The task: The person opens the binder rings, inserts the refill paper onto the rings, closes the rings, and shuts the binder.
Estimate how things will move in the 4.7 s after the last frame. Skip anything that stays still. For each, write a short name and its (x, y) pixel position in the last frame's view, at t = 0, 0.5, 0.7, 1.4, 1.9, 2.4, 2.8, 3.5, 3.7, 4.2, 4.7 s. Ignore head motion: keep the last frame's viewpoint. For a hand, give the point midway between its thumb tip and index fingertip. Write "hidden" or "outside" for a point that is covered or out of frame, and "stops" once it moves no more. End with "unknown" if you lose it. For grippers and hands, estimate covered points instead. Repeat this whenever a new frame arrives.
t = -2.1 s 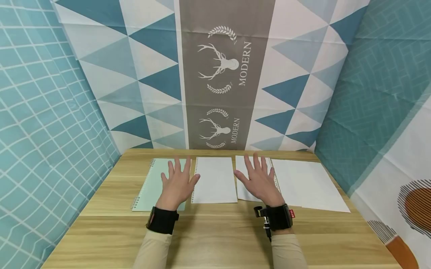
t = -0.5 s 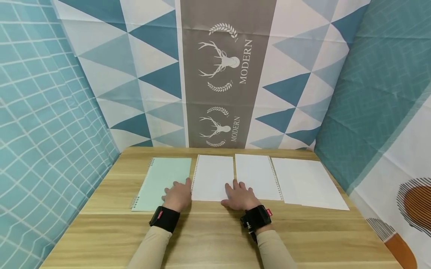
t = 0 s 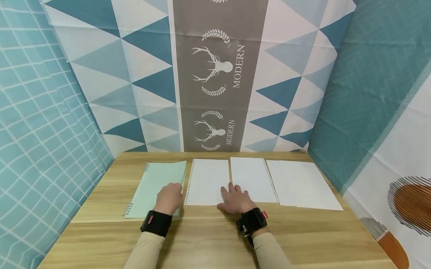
pale green ring binder: (156, 188) (156, 187) (157, 187) (155, 186) (155, 183) (156, 184) (156, 185) (139, 182) (136, 184) stops
left hand: (175, 198) (171, 194) (170, 195) (168, 186) (161, 180) (151, 173) (136, 167) (92, 170) (81, 175) (77, 194) (102, 192)

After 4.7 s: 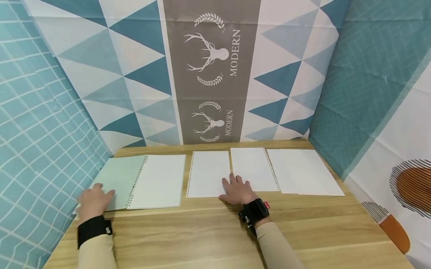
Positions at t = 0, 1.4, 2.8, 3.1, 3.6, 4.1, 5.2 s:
pale green ring binder: (137, 182) (139, 183) (146, 182) stops
left hand: (102, 189) (152, 186) (167, 186) (168, 186) (170, 186) (169, 187) (205, 195)

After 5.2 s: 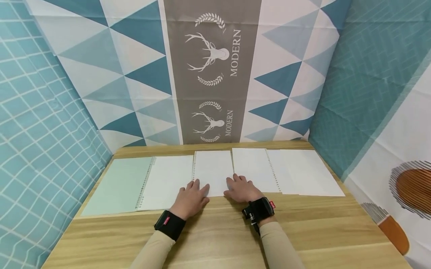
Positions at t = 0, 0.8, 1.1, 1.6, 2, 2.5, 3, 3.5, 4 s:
left hand: (205, 195) (203, 192) (164, 184) (135, 203) (135, 202) (130, 206) stops
right hand: (222, 188) (219, 185) (190, 179) (140, 204) (134, 208) (135, 206) stops

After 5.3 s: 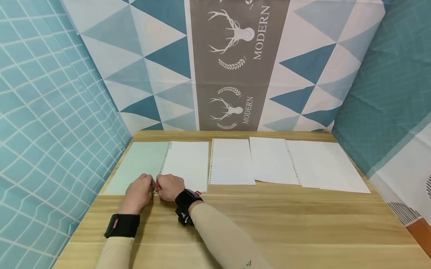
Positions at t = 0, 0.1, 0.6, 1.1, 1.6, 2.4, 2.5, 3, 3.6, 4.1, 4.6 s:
right hand: (154, 190) (154, 189) (155, 189) (156, 190) (156, 190) (158, 180) stops

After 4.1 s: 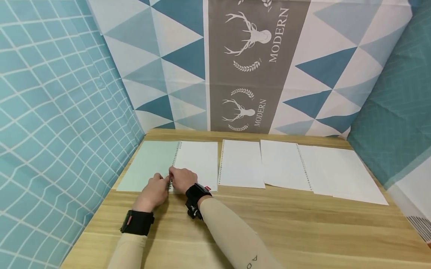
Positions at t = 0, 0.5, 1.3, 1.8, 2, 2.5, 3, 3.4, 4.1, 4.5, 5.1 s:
left hand: (163, 183) (162, 184) (162, 187) (163, 186) (163, 186) (162, 186) (161, 187) (164, 185) (170, 157) stops
right hand: (166, 178) (166, 178) (168, 183) (166, 184) (164, 184) (165, 184) (166, 185) (168, 180) (171, 163) (171, 164) (174, 159)

